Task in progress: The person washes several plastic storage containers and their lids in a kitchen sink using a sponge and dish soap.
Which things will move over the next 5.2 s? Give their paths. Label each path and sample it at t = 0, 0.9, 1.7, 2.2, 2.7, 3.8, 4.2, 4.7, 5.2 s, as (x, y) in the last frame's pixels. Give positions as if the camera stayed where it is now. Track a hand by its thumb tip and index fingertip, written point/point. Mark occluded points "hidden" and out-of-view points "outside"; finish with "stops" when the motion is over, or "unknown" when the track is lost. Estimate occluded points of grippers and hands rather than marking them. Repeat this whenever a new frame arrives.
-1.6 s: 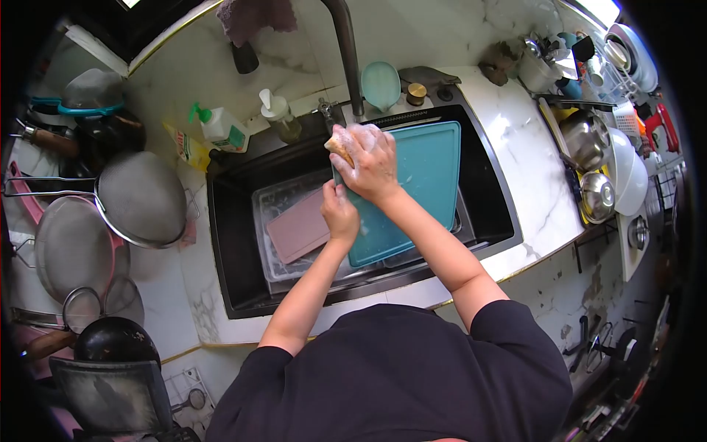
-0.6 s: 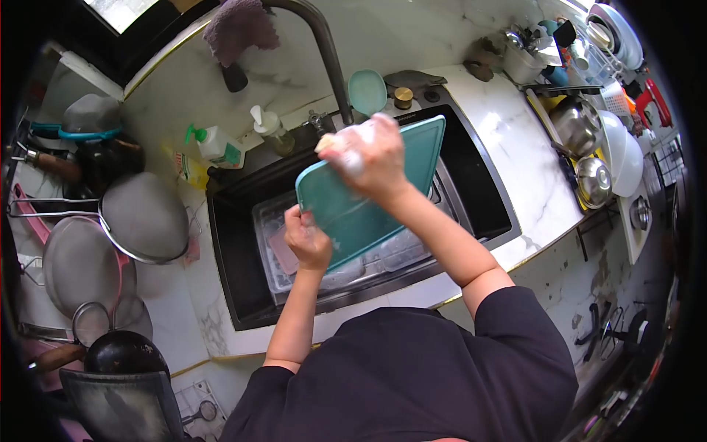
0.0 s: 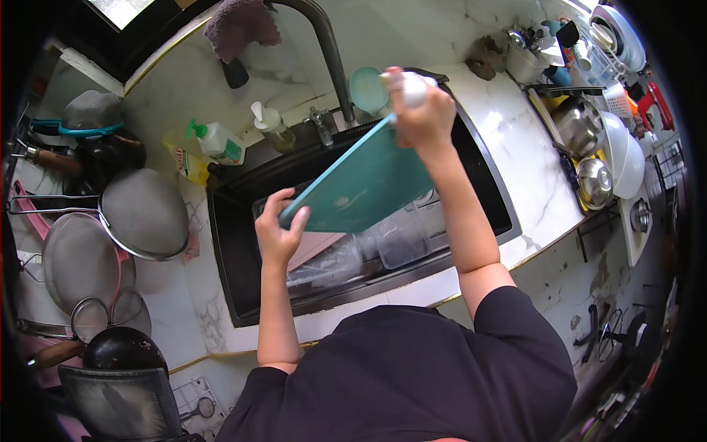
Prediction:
teal plastic lid: (367, 186) (379, 185) (364, 187) (332, 194) (335, 181) (313, 162) (350, 199) (353, 217) (359, 218)
orange and yellow sponge: (404, 86) (341, 137) (355, 112) (384, 104) (403, 145) (396, 146) (403, 176) (390, 185) (328, 208)
left hand: (299, 207)/(290, 191) (330, 191)/(325, 190) (315, 202)/(300, 183) (281, 210)/(283, 214) (275, 216)/(285, 222) (243, 202)/(256, 200) (253, 240)/(282, 214) (303, 234)/(311, 230) (316, 235)/(314, 233)
right hand: (388, 79)/(396, 88) (333, 129)/(344, 131) (333, 103)/(344, 108) (370, 99)/(374, 104) (413, 111)/(400, 125) (394, 146)/(406, 124) (406, 163)/(398, 152) (388, 198)/(381, 177) (318, 217)/(303, 209)

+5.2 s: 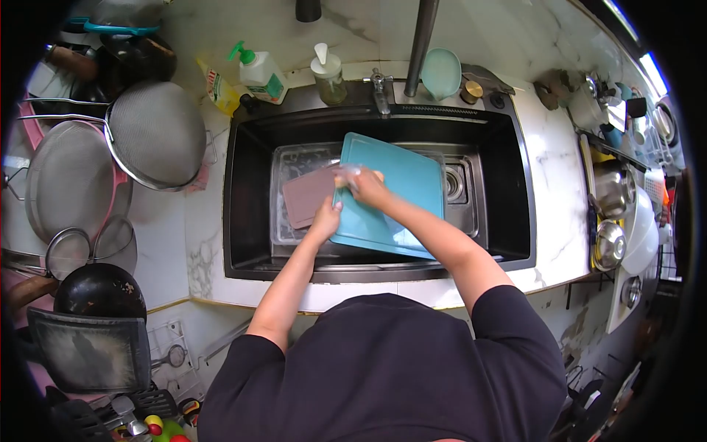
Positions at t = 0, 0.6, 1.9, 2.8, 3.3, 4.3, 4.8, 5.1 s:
teal plastic lid: (389, 197) (388, 190) (385, 199) (353, 184) (324, 191) (341, 191) stops
orange and yellow sponge: (362, 178) (408, 150) (396, 158) (349, 199) (378, 192) (461, 222) (462, 234) (455, 226)
small clear plastic container: (450, 234) (450, 234) (450, 234) (450, 234) (450, 234) (422, 201) (426, 199) (427, 193)
left hand: (339, 201)/(337, 198) (336, 200)/(334, 204) (339, 202)/(336, 206) (297, 197)/(307, 197) (272, 210)/(276, 212) (396, 229)/(395, 228) (402, 239)/(394, 235) (401, 219)/(396, 200)
right hand: (349, 183)/(336, 171) (410, 152)/(408, 146) (381, 160)/(381, 158) (351, 213)/(345, 198) (381, 200)/(374, 183) (440, 219)/(445, 209) (448, 230)/(438, 207) (432, 219)/(433, 195)

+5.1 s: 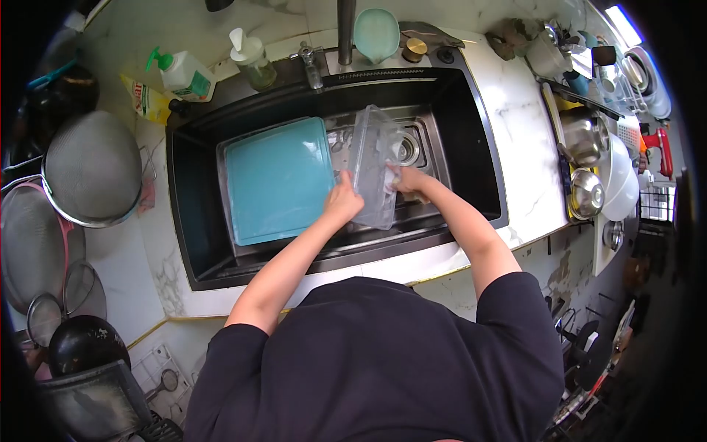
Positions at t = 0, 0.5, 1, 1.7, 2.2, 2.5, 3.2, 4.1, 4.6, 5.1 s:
orange and yellow sponge: (415, 192) (433, 170) (428, 169) (424, 174) (406, 175) (401, 183) (390, 151) (364, 147) (364, 136) (358, 138)
left hand: (354, 197)/(346, 176) (348, 196)/(344, 167) (349, 198)/(345, 170) (348, 198)/(347, 169) (349, 200)/(345, 173) (377, 194)/(369, 162) (343, 196)/(339, 175) (348, 198)/(344, 187) (347, 201)/(344, 188) (347, 206)/(343, 191)
right hand: (390, 189)/(388, 163) (389, 160)/(399, 146) (387, 159)/(399, 140) (387, 158)/(404, 139) (385, 160)/(397, 135) (383, 176)/(390, 156) (378, 150)/(384, 139) (364, 160)/(357, 150) (362, 151)/(354, 140) (363, 153)/(351, 135)

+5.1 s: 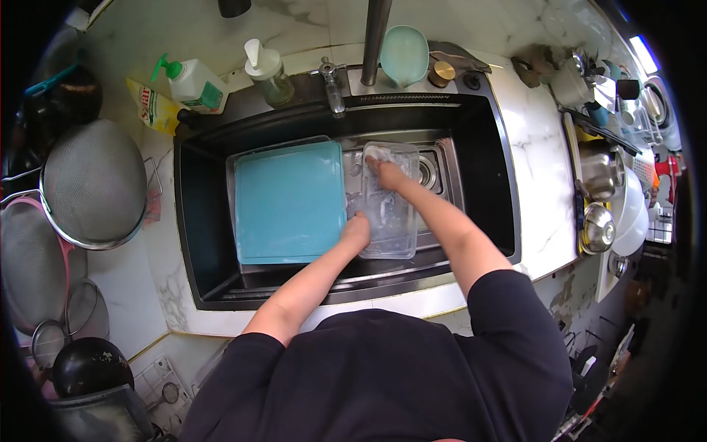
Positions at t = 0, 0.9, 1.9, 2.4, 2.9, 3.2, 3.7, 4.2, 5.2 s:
orange and yellow sponge: (374, 161) (390, 158) (389, 158) (389, 192) (378, 181) (381, 227) (378, 192) (380, 241) (379, 241)
left hand: (360, 232)/(356, 216) (365, 203)/(354, 172) stops
right hand: (380, 177)/(367, 157) (383, 161)/(387, 155) (386, 173)/(385, 162) (383, 205)/(386, 188) (384, 200)/(369, 184) (392, 230)/(377, 232) (379, 208)/(370, 203) (392, 245)/(379, 251) (389, 250)/(376, 251)

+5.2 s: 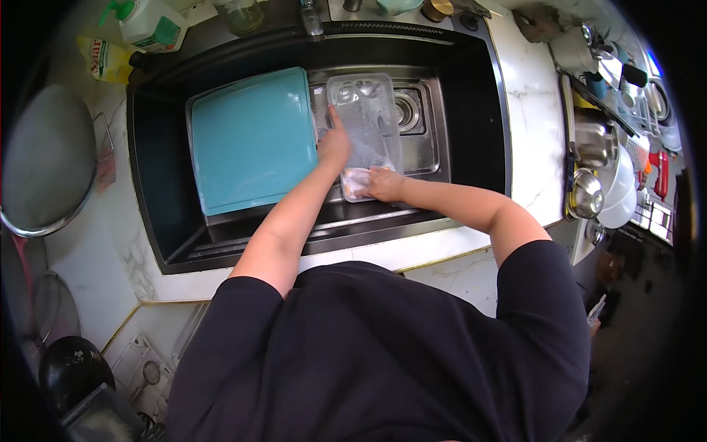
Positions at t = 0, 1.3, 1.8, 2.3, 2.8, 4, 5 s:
orange and yellow sponge: (356, 182) (365, 176) (363, 177) (357, 127) (365, 172) (374, 149) (370, 138)
left hand: (340, 138)/(326, 106) (340, 136)/(329, 105) (339, 136)/(329, 105) (342, 135)/(330, 104) (341, 137)/(327, 105) (344, 158)/(328, 122) (355, 138)/(347, 112)
right hand: (367, 193)/(353, 194) (370, 174)/(366, 164) (374, 187)/(364, 183) (360, 135)/(360, 116) (377, 182)/(366, 167) (471, 216)/(469, 175) (401, 168)/(398, 142)

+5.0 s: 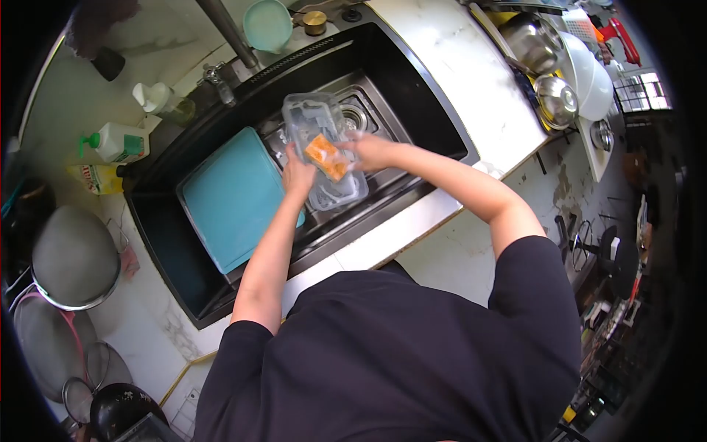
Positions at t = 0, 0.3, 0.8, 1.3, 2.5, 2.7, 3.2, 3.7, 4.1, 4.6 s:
orange and yellow sponge: (327, 157) (314, 146) (337, 123) (335, 129) (336, 202) (334, 198) (333, 139) (338, 153) (322, 161) (368, 99)
small clear plastic container: (325, 151) (311, 142) (314, 138) (314, 138) (320, 139) (324, 135) (315, 127) (317, 145) (303, 119) (324, 150)
left hand: (308, 163)/(293, 145) (302, 157)/(293, 130) (314, 161)/(314, 125) (313, 159)/(314, 123) (304, 151)/(287, 122) (305, 147)/(285, 119) (308, 129)/(292, 114) (312, 152)/(302, 123) (318, 177)/(281, 139) (314, 213)/(314, 173)
right hand: (353, 169)/(341, 148) (306, 159)/(306, 135) (334, 127)/(327, 119) (335, 137)/(331, 134) (318, 211)/(317, 204) (313, 204)/(315, 191) (331, 123)/(315, 130) (318, 146)/(313, 144) (311, 134)/(292, 149) (352, 71)/(348, 85)

